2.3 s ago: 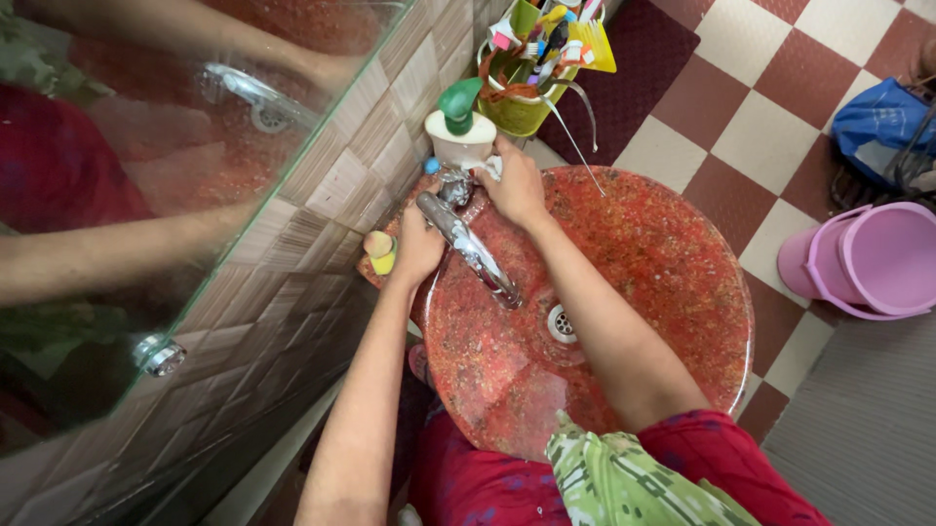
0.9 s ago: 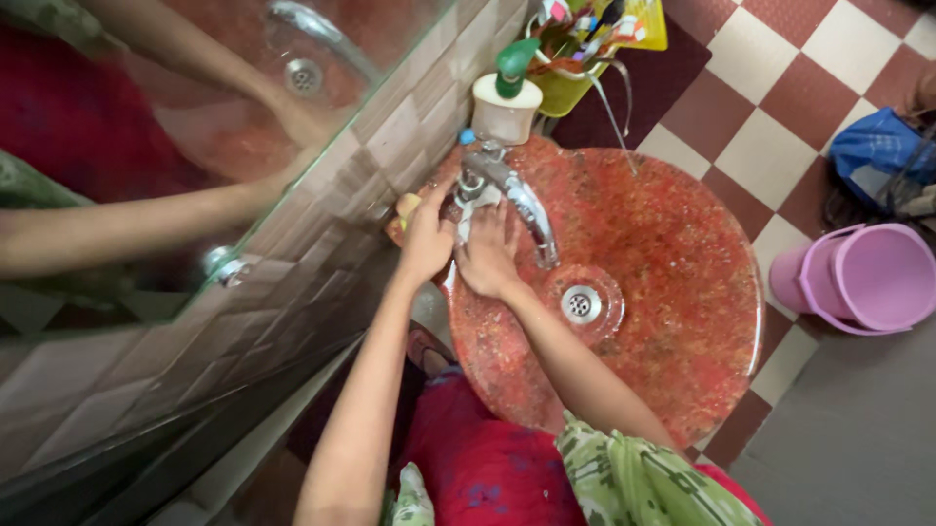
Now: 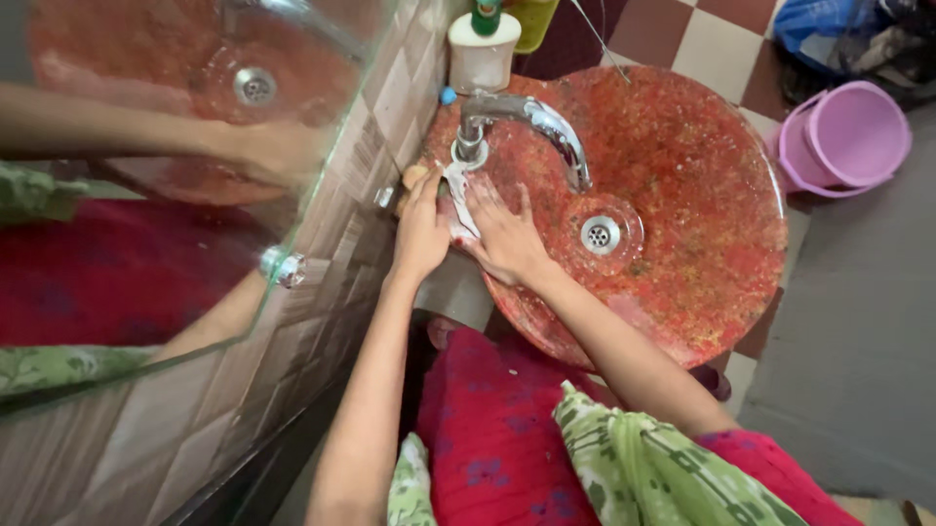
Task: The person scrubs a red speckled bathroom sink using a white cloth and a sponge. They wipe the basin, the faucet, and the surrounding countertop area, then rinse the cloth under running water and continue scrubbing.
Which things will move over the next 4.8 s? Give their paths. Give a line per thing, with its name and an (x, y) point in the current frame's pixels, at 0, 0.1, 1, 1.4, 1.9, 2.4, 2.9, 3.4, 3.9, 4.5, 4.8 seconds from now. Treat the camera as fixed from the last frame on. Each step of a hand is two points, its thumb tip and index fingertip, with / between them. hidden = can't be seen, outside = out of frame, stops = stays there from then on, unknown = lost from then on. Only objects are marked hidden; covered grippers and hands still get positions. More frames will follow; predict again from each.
white cloth: (459, 199) (456, 186) (477, 196) (481, 157) (483, 164) (491, 192) (489, 184) (438, 138) (426, 105) (422, 64) (420, 87)
small yellow-green sponge: (417, 178) (417, 178) (417, 178) (417, 178) (417, 178) (417, 178) (417, 178) (417, 178) (417, 178) (417, 178) (328, 52)
left hand: (437, 212)/(436, 167) (443, 212)/(441, 172) (461, 209)/(462, 170) (467, 178)/(465, 142) (482, 176)/(470, 136) (482, 179)/(463, 133) (481, 204)/(463, 159) (453, 210)/(415, 176) (439, 196)/(396, 168) (424, 123)/(388, 87) (409, 99)/(402, 58)
right hand: (459, 233)/(467, 181) (451, 229)/(459, 181) (465, 231)/(480, 180) (464, 212)/(479, 154) (458, 238)/(477, 170) (467, 260)/(491, 197) (476, 263)/(488, 196) (445, 198)/(438, 144) (435, 155)/(426, 102) (427, 121)/(424, 65) (437, 140)/(423, 87)

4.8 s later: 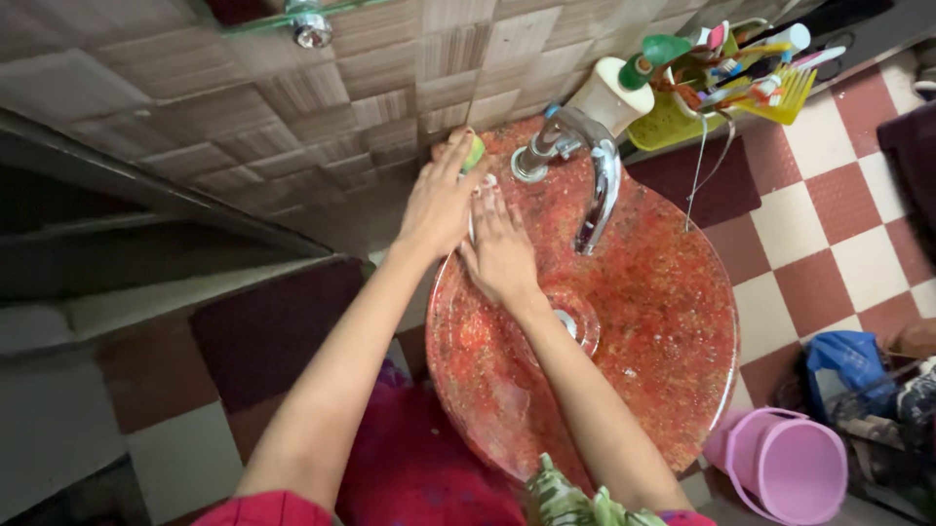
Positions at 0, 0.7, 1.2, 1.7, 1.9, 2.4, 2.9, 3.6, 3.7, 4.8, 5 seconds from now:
white cloth: (481, 190) (499, 155) (486, 146) (471, 152) (492, 154) (483, 149) (491, 146) (482, 195) (503, 192) (533, 175) (522, 185)
small yellow-green sponge: (469, 150) (472, 133) (433, 161) (437, 159) (448, 156) (463, 156) (464, 160) (462, 168) (463, 166) (460, 156) (460, 156)
left hand: (466, 193)/(486, 159) (470, 169)/(477, 150) (423, 173)/(424, 162) (423, 173)/(424, 157) (435, 169)/(438, 155) (456, 178)/(461, 169) (458, 168)/(459, 162) (455, 168)/(454, 170) (457, 171)/(458, 170) (468, 204)/(463, 169) (461, 207)/(459, 172)
right hand: (462, 239)/(483, 191) (479, 208)/(504, 162) (465, 190)/(485, 145) (447, 206)/(474, 154) (459, 206)/(491, 161) (461, 200)/(486, 160) (456, 188)/(488, 152) (441, 247)/(488, 201) (456, 234)/(509, 197) (500, 198)/(545, 167) (474, 219)/(523, 182)

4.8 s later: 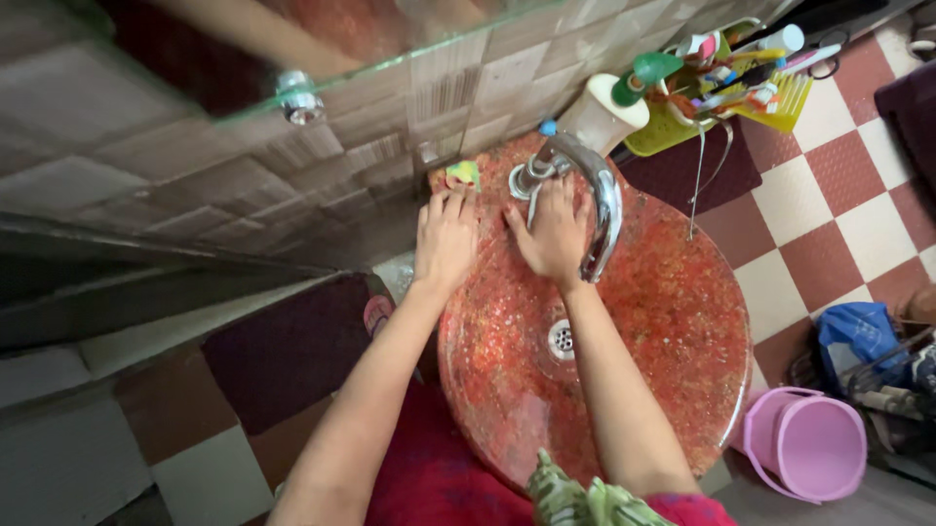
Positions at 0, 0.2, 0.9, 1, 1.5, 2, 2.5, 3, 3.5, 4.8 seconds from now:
white cloth: (538, 188) (529, 200) (491, 160) (492, 155) (491, 169) (498, 152) (498, 168) (502, 173) (505, 179) (494, 222)
left hand: (476, 223)/(468, 188) (469, 227)/(464, 192) (451, 210)/(464, 181) (451, 208)/(464, 180) (449, 214)/(462, 186) (447, 210)/(460, 192) (448, 220)/(466, 198) (441, 234)/(453, 205) (447, 233)/(467, 204) (459, 230)/(460, 188)
right hand: (506, 214)/(549, 179) (483, 238)/(529, 197) (462, 206)/(491, 167) (464, 206)/(490, 169) (454, 218)/(489, 176) (461, 192)/(496, 157) (458, 209)/(496, 172) (454, 208)/(498, 175) (451, 226)/(502, 184) (450, 265)/(495, 219)

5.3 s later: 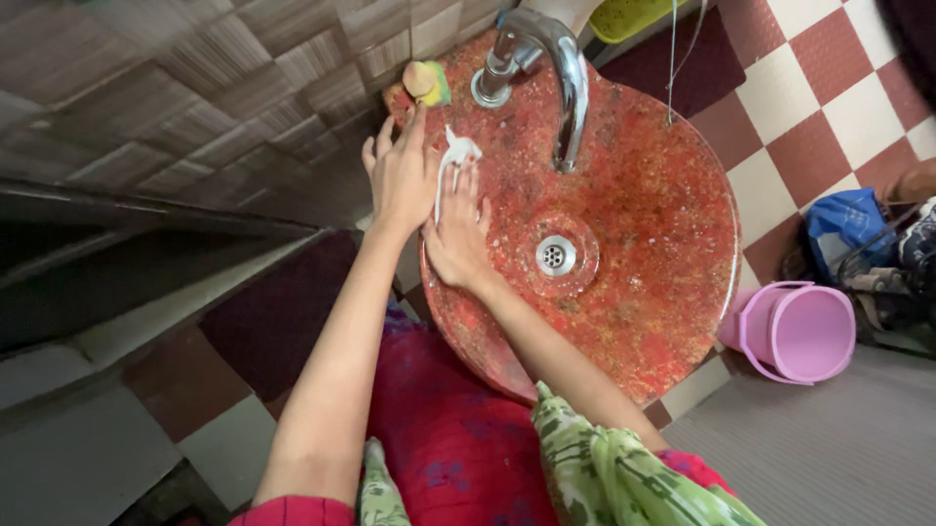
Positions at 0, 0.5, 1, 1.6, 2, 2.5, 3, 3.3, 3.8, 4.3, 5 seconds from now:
white cloth: (456, 155) (465, 176) (443, 191) (485, 306) (515, 299) (556, 355) (595, 382) (712, 392) (625, 366) (593, 363) (645, 379)
left hand: (433, 148)/(419, 101) (399, 222)/(393, 196) (377, 259)/(382, 238) (405, 301)/(415, 283) (450, 341)/(457, 322) (539, 348)/(541, 324) (585, 354)/(586, 332) (582, 358)/(588, 322) (578, 358)/(586, 323) (585, 359)/(588, 318) (587, 359)/(589, 316)
right hand: (424, 214)/(453, 163) (419, 220)/(464, 184) (400, 240)/(436, 197) (479, 336)/(486, 324) (502, 346)/(509, 304) (535, 398)/(563, 347) (585, 413)/(596, 386) (725, 414)/(713, 392) (627, 388)/(616, 351) (592, 395)/(586, 353) (649, 409)/(620, 377)

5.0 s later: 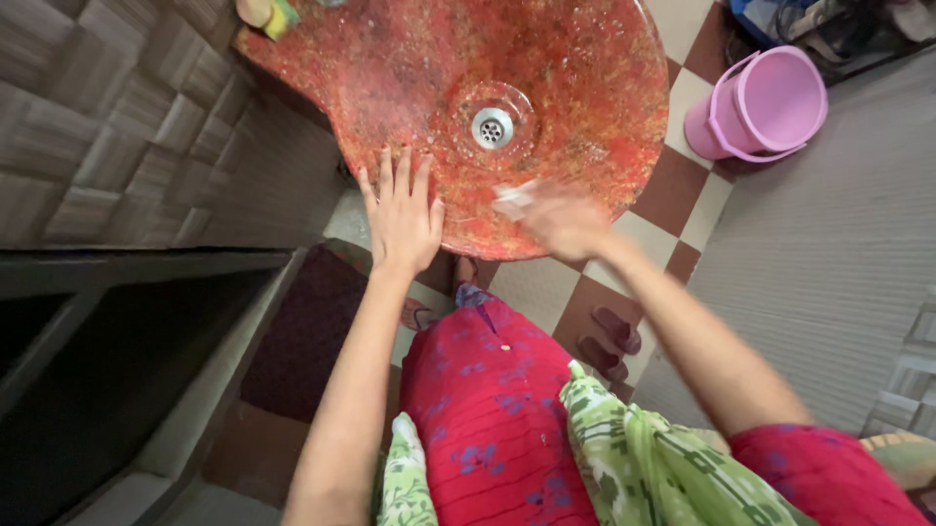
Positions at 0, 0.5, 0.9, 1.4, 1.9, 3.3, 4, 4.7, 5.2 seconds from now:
white cloth: (515, 200) (514, 210) (470, 213) (497, 220) (502, 209) (485, 176) (485, 181) (475, 217) (574, 139)
left hand: (440, 202)/(423, 157) (448, 205)/(432, 159) (447, 200)/(428, 160) (443, 201)/(422, 163) (452, 199)/(425, 158) (435, 189)/(417, 179) (421, 192)/(405, 179) stops
right hand: (525, 227)/(492, 209) (526, 244)/(500, 225) (485, 242)/(469, 208) (521, 241)/(507, 224) (523, 233)/(496, 209) (488, 203)/(473, 162) (494, 195)/(500, 180) (487, 242)/(465, 209) (595, 183)/(570, 152)

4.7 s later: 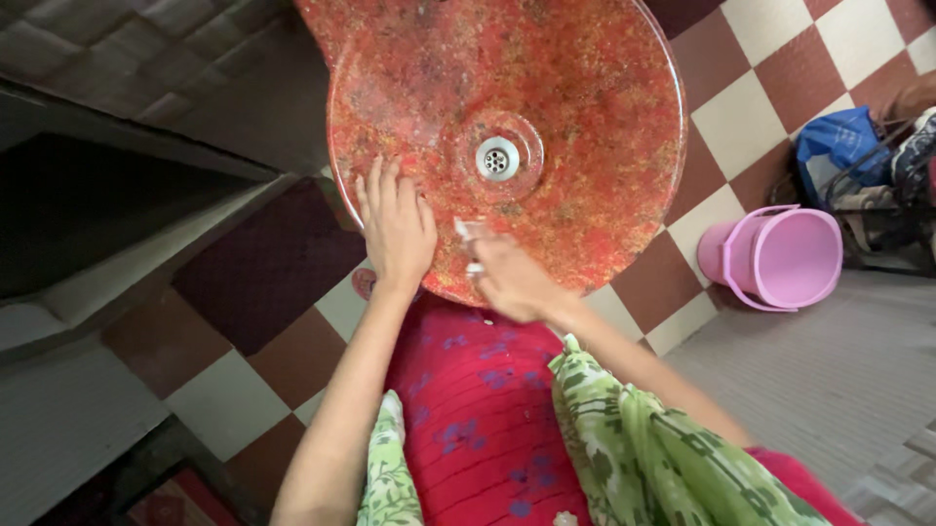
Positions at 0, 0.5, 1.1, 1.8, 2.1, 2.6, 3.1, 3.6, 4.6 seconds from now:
white cloth: (469, 241) (580, 201) (701, 70) outside (412, 183) (511, 254) (620, 204) (623, 189) hidden
left hand: (419, 198)/(412, 185) (424, 203)/(413, 188) (424, 185)/(412, 174) (416, 169)/(397, 146) (417, 165)/(388, 129) (411, 181)/(402, 170) (480, 231)/(472, 218) (550, 274)/(552, 232) (648, 235)/(633, 201)
right hand: (474, 268)/(462, 231) (588, 246)/(574, 211) (670, 130)/(677, 74) (425, 47)/outside (396, 224)/(381, 181) (510, 304)/(496, 268) (608, 236)/(610, 203) (600, 193)/(630, 172) (586, 264)/(596, 242)

